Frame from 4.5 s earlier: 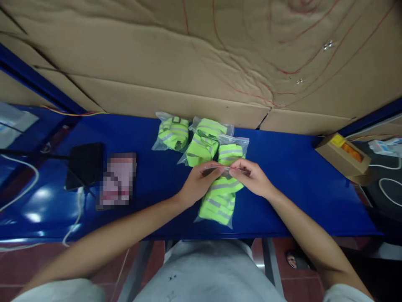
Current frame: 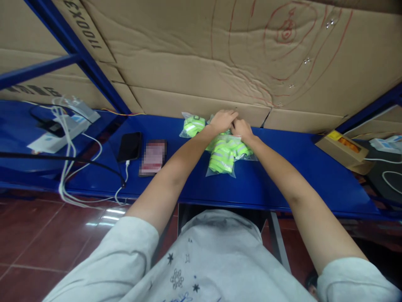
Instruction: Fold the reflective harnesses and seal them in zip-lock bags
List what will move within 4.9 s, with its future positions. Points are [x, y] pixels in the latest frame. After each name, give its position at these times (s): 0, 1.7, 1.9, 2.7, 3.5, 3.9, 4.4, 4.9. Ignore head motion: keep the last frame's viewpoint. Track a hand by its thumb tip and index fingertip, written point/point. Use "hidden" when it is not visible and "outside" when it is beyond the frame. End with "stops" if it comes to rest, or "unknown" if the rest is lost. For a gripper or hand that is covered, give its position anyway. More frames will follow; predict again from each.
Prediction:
zip-lock bag packed with a neon harness: [222, 159] [222, 159] [222, 159] [222, 161] [243, 120] [241, 116] stops
clear zip-lock bag: [244, 148] [253, 144] [255, 140] [245, 126] [264, 114] [253, 118] [256, 125] [260, 128]
neon reflective harness: [242, 149] [253, 144] [255, 140] [245, 124] [262, 112] [253, 113] [258, 123] [264, 125]
left hand: [237, 124]/[236, 118] [227, 124]/[225, 118] unknown
right hand: [226, 125]/[229, 122] [248, 119]/[252, 124] [248, 111]/[253, 121] [256, 113]/[250, 117] [266, 110]/[265, 115] [251, 117]/[253, 124] [253, 120]/[254, 126] [250, 112]/[257, 120]

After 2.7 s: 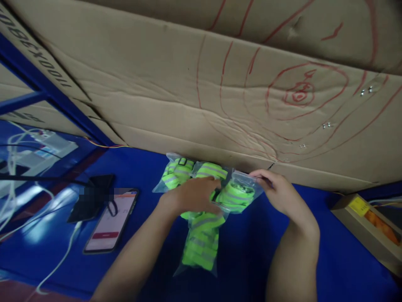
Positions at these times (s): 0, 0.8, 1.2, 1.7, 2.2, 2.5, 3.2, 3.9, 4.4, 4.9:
zip-lock bag packed with a neon harness: [202, 239] [237, 184] [235, 177] stops
clear zip-lock bag: [239, 193] [262, 182] [244, 194] [254, 205] [268, 233] [257, 238] [240, 205] [233, 217] [247, 232] [239, 233]
neon reflective harness: [237, 195] [260, 184] [246, 191] [255, 209] [266, 233] [256, 236] [242, 206] [237, 221] [251, 237] [242, 237]
left hand: [223, 213]/[222, 190] [237, 176]/[239, 168] [249, 195]/[238, 205] [249, 199]/[245, 207] [251, 211]/[243, 218] [243, 197]/[239, 206] [223, 176]/[222, 182] [226, 204]/[232, 209] [237, 218]/[258, 212] [241, 219]/[246, 217]
right hand: [255, 178]/[247, 179] [268, 180]/[267, 183] [246, 192]/[247, 199] [248, 197]/[248, 206] [243, 195]/[252, 206] [248, 197]/[253, 199] [254, 183]/[260, 194] [244, 181]/[249, 189] [236, 183]/[240, 190] [254, 188]/[254, 186]

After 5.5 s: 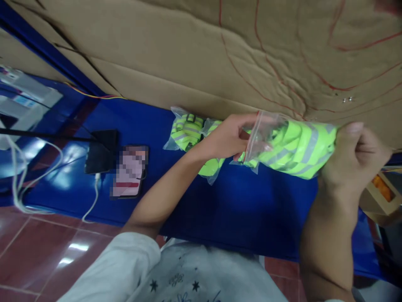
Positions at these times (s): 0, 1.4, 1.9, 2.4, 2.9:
zip-lock bag packed with a neon harness: [244, 159] [244, 159] [258, 147] [275, 136] [273, 148]
clear zip-lock bag: [291, 147] hidden [373, 149] stops
neon reflective harness: [295, 148] [289, 162] [301, 171] [292, 170] [292, 170]
left hand: [275, 148]/[280, 123] [277, 166]/[281, 155] [254, 155]/[258, 140] [240, 140]/[257, 146] [274, 143]/[256, 148]

